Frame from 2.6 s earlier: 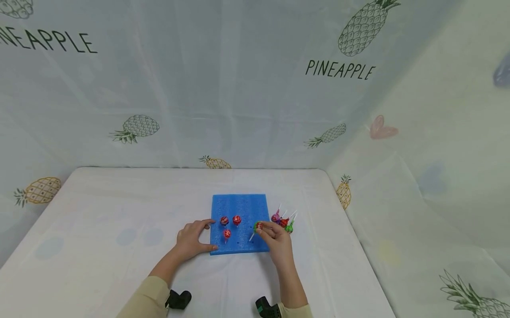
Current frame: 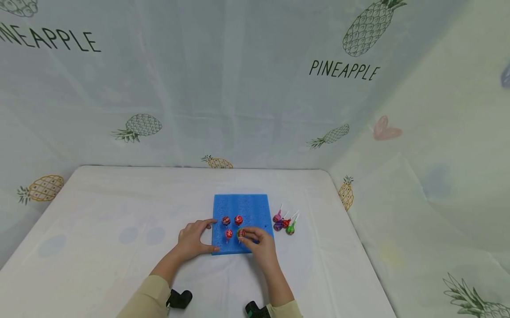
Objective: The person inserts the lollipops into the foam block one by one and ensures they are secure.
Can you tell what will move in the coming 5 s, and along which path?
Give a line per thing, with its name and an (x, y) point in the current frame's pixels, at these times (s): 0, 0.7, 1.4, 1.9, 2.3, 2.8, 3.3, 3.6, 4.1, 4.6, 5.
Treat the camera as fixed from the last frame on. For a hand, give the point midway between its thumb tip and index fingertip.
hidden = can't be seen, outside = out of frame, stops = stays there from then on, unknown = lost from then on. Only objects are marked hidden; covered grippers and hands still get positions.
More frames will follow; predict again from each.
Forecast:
purple lollipop: (277, 226) (277, 226) (277, 226) (277, 226) (277, 226) (278, 227) (277, 226) (274, 224) (264, 223) (258, 219) (256, 217)
right hand: (241, 236) (244, 236) (277, 234) (282, 231) (280, 230) (278, 230) (278, 229) (274, 226) (262, 225) (257, 221) (256, 219)

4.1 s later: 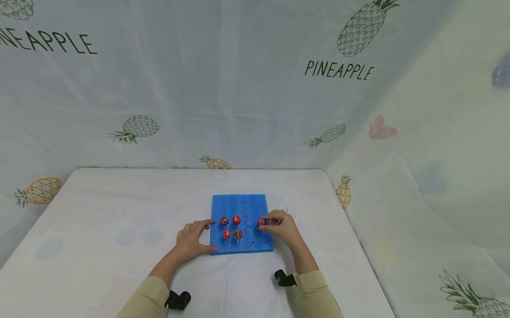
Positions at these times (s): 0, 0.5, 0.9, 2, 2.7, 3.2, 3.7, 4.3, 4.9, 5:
purple lollipop: (261, 223) (255, 219) stops

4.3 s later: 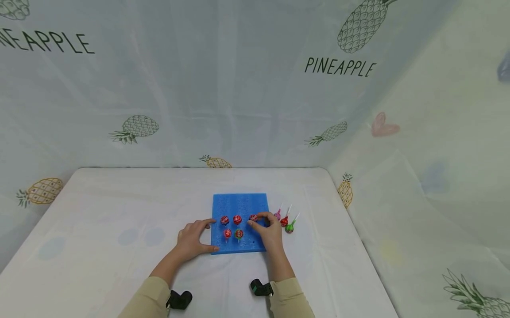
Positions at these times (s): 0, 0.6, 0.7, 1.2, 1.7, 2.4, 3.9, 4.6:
right hand: (253, 221) (262, 220) (264, 220) (270, 219) (275, 221) (274, 222) (276, 223) (272, 227)

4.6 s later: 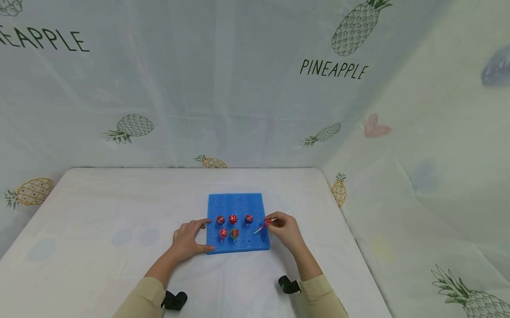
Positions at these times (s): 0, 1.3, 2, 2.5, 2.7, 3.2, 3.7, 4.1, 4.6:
pink lollipop: (268, 223) (258, 228) (254, 230) (252, 231) stops
right hand: (267, 226) (257, 233) (251, 234) (249, 235) (249, 235) (248, 237) (254, 237) (270, 240) (286, 238)

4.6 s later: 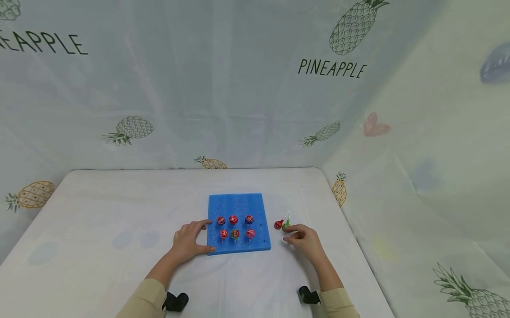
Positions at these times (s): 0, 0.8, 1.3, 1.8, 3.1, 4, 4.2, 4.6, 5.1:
bright green lollipop: (286, 226) (285, 227) (286, 227) (286, 227) (286, 223) (270, 220) (268, 219) (265, 217) (265, 215)
right hand: (286, 238) (285, 233) (286, 232) (286, 232) (285, 229) (271, 222) (268, 222) (265, 220) (265, 217)

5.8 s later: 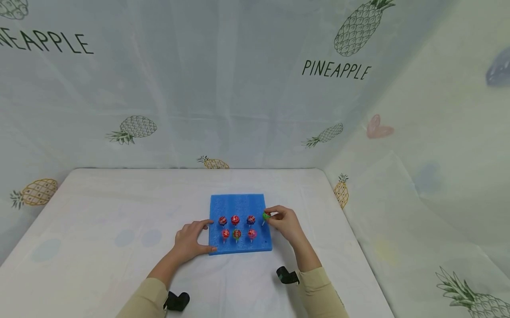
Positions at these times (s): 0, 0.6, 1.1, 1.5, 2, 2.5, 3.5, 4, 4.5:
right hand: (266, 219) (266, 220) (265, 221) (264, 221) (270, 220) (278, 227) (278, 229) (280, 231) (281, 232)

